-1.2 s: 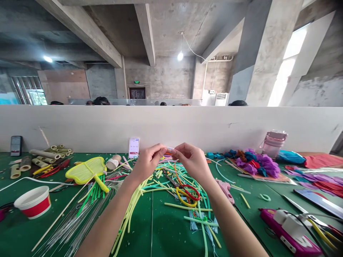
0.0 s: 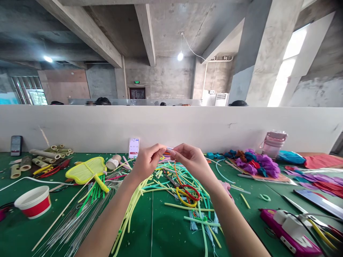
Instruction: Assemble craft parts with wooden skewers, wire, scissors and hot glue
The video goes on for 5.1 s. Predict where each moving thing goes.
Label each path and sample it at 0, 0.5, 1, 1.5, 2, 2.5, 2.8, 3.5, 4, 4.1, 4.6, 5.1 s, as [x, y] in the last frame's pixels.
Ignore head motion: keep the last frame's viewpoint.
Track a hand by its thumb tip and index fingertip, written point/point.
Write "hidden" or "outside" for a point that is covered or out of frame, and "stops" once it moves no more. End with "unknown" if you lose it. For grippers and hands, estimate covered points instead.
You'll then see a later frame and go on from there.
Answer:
thin curved wire: [169, 148] [168, 147] [169, 147] [169, 149] [153, 133] [152, 133] [151, 130] [146, 127] [144, 126] [145, 126] [141, 125] [148, 128]
left hand: [165, 150]/[167, 153] [162, 146]/[162, 149] [164, 147]/[163, 151] [167, 151]/[167, 155] [149, 136]/[148, 141] [149, 137]/[149, 141] [146, 136]/[146, 139] [141, 135]/[142, 138] [140, 134]/[140, 137] [140, 134]/[140, 137] [139, 134]/[138, 135] [145, 137]/[145, 138]
right hand: [170, 152]/[172, 155] [173, 149]/[175, 153] [173, 149]/[175, 155] [172, 151]/[171, 153] [172, 151]/[165, 155] [169, 152]/[161, 159] [177, 144]/[172, 156] [182, 142]/[178, 149] [184, 142]/[183, 152] [184, 141]/[184, 152] [186, 142]/[181, 150] [186, 139]/[184, 147]

